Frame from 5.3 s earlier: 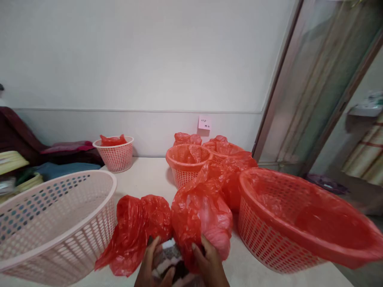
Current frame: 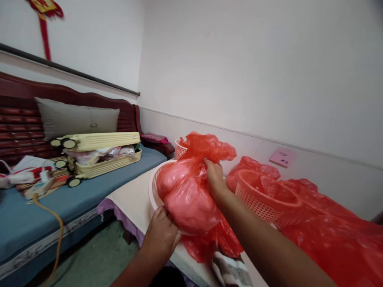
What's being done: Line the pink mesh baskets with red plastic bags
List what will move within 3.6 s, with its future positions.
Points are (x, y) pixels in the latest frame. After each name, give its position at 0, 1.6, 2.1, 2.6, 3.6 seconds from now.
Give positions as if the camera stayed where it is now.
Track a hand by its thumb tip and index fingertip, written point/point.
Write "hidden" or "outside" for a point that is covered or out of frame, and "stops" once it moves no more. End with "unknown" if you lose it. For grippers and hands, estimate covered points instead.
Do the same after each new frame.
large pale pink mesh basket: (159, 199) (184, 193) (183, 194) (178, 191) (180, 189)
red plastic bag with pink contents: (191, 187) hidden (175, 192) stops
left hand: (180, 229)/(184, 219) (177, 221)/(178, 221) (179, 221)/(179, 224) (176, 208)/(175, 210) (178, 209)/(177, 213)

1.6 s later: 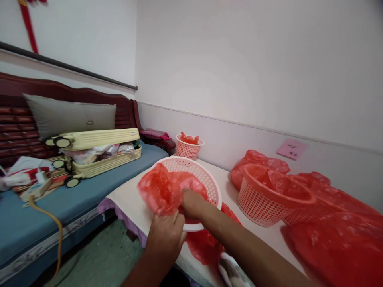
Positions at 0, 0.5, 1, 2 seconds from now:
left hand: (179, 225)/(180, 225) (181, 225)/(181, 228) (177, 211)/(176, 213) (179, 211)/(178, 216)

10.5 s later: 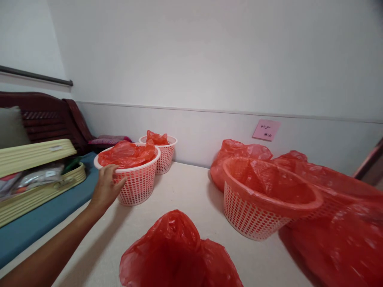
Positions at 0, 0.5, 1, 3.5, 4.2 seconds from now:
crumpled red plastic bag: (177, 257) (182, 268) (188, 280) outside outside
coral mesh basket with red liner: (265, 197) (265, 197) (265, 197) outside outside

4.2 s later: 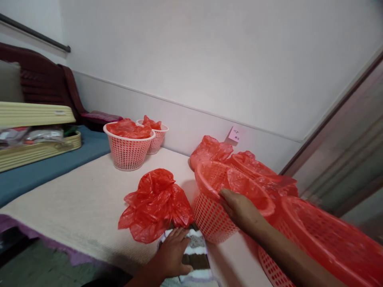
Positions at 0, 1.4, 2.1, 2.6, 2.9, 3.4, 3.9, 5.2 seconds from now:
brown, grey and white striped cloth: (191, 254) (192, 253) (192, 258) (206, 271) (201, 272) (185, 267) (189, 269) hidden
left hand: (191, 275)/(192, 240) (173, 234)/(175, 232) (167, 248)/(165, 246) (173, 271)/(172, 256) (180, 236)/(196, 249) (171, 240)/(176, 247) (175, 229)/(184, 232) (166, 214)/(162, 208)
right hand: (221, 198)/(223, 204) (207, 250)/(206, 251) (215, 246)/(209, 240) (234, 270)/(223, 245) outside/(200, 256) outside/(192, 262) (204, 269)/(195, 242) unknown

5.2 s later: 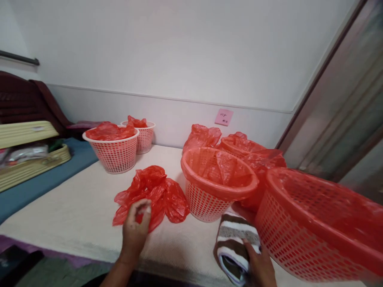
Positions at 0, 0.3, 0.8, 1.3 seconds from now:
brown, grey and white striped cloth: hidden (235, 243) (223, 242) (223, 242)
left hand: (149, 207)/(147, 202) (137, 202)/(133, 193) (136, 204)/(138, 206) (147, 202)/(149, 202)

